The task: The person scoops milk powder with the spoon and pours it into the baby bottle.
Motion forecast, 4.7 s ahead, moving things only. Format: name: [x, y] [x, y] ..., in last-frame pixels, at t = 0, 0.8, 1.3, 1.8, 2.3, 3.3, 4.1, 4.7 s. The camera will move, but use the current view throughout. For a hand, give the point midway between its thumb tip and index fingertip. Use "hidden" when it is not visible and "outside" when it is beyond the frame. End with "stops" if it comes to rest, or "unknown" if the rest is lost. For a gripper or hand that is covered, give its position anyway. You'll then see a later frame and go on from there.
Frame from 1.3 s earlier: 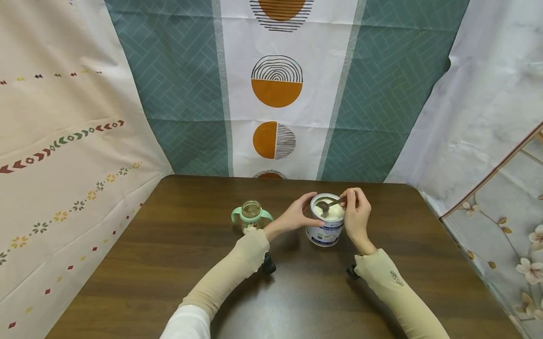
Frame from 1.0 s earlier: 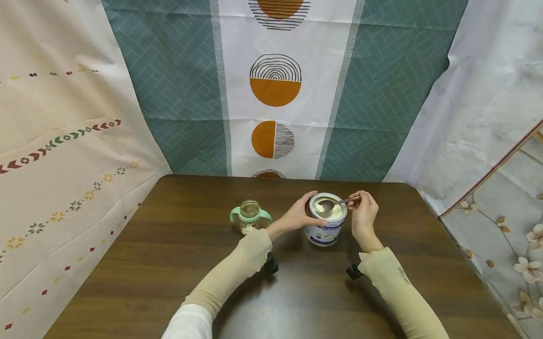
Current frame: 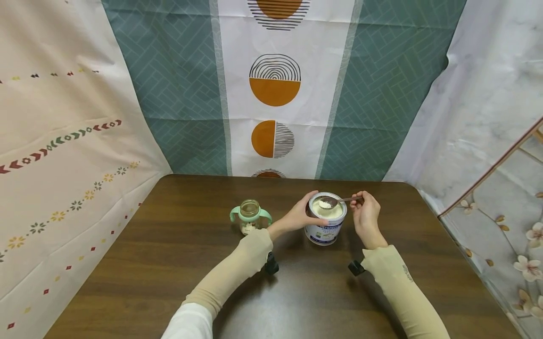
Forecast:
metal spoon: [337, 201] [335, 200] [334, 198] [334, 197] [335, 196] [331, 193] [323, 190] [318, 189]
left hand: [320, 205] [320, 206] [319, 206] [317, 203] [313, 202] [307, 199] [302, 197] [301, 195]
right hand: [359, 193] [356, 191] [355, 189] [356, 188] [358, 187] [354, 184] [346, 178] [341, 178]

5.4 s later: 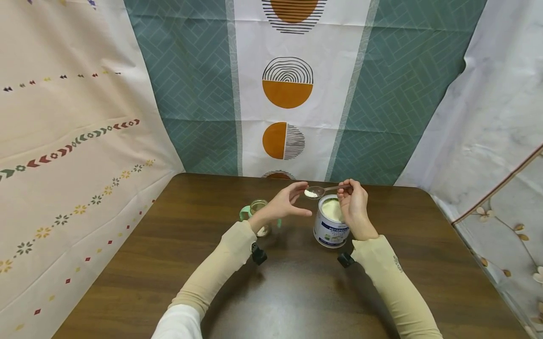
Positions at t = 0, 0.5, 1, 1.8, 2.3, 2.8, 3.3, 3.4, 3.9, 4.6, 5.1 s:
metal spoon: [323, 190] [319, 191] [316, 192] [311, 190] [307, 190] [304, 190] [301, 190] [299, 190] [294, 193] [287, 194] [279, 195]
left hand: [306, 197] [303, 198] [300, 197] [296, 193] [290, 192] [285, 191] [279, 190] [279, 190] [274, 193] [269, 198] [265, 204]
right hand: [346, 180] [341, 181] [338, 182] [332, 180] [328, 181] [324, 180] [320, 180] [319, 181] [314, 183] [306, 185] [296, 186]

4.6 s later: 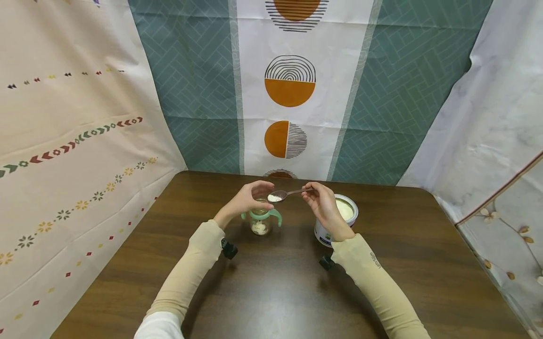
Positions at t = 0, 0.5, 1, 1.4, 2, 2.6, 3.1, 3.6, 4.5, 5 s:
metal spoon: [288, 193] [280, 194] [274, 196] [273, 198] [272, 199] [273, 199] [273, 197] [277, 194] [291, 188] [299, 187]
left hand: [270, 197] [266, 203] [265, 205] [266, 206] [265, 206] [266, 207] [266, 204] [268, 199] [277, 192] [283, 191]
right hand: [307, 184] [297, 185] [287, 188] [282, 193] [280, 203] [283, 197] [287, 192] [295, 187] [312, 182] [321, 182]

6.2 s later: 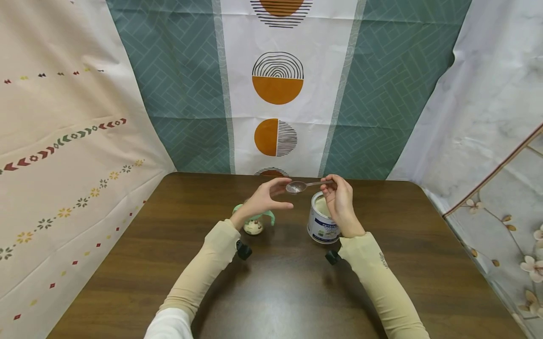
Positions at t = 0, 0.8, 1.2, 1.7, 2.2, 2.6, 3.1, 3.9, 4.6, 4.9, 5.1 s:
metal spoon: [307, 185] [317, 184] [321, 186] [329, 189] [335, 191] [337, 192] [335, 195] [329, 202] [337, 197] stops
left hand: [288, 193] [298, 197] [301, 199] [307, 203] [312, 204] [314, 204] [317, 204] [320, 204] stops
right hand: [328, 177] [338, 174] [342, 174] [349, 176] [352, 174] [348, 176] [336, 182] [335, 184] [354, 180] stops

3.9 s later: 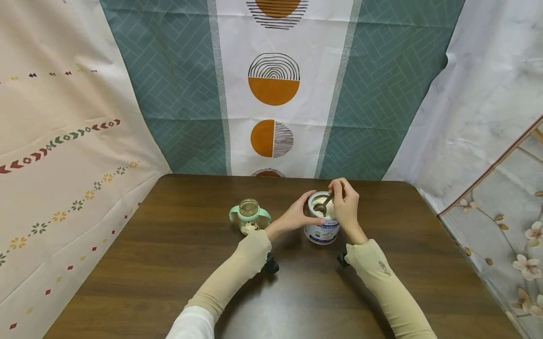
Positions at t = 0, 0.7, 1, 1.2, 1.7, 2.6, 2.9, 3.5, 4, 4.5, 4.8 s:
metal spoon: [326, 202] [333, 198] [336, 196] [337, 196] [338, 196] [337, 192] [334, 192] [328, 190] [324, 191] [321, 191] [317, 190]
left hand: [317, 205] [319, 204] [321, 203] [321, 203] [321, 203] [318, 202] [313, 198] [308, 197] [305, 198] [303, 198] [300, 197]
right hand: [331, 184] [350, 181] [351, 182] [353, 182] [353, 183] [355, 179] [353, 179] [349, 178] [344, 179] [341, 178] [337, 179]

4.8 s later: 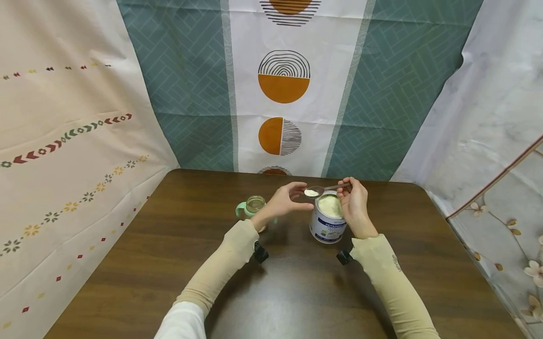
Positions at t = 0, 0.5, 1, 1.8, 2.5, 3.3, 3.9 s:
metal spoon: [325, 189] [320, 187] [317, 186] [309, 187] [304, 186] [296, 188] [286, 188]
left hand: [307, 195] [302, 194] [297, 191] [288, 188] [280, 185] [269, 188] [264, 195]
right hand: [346, 178] [342, 179] [339, 178] [329, 178] [323, 178] [315, 181] [305, 181]

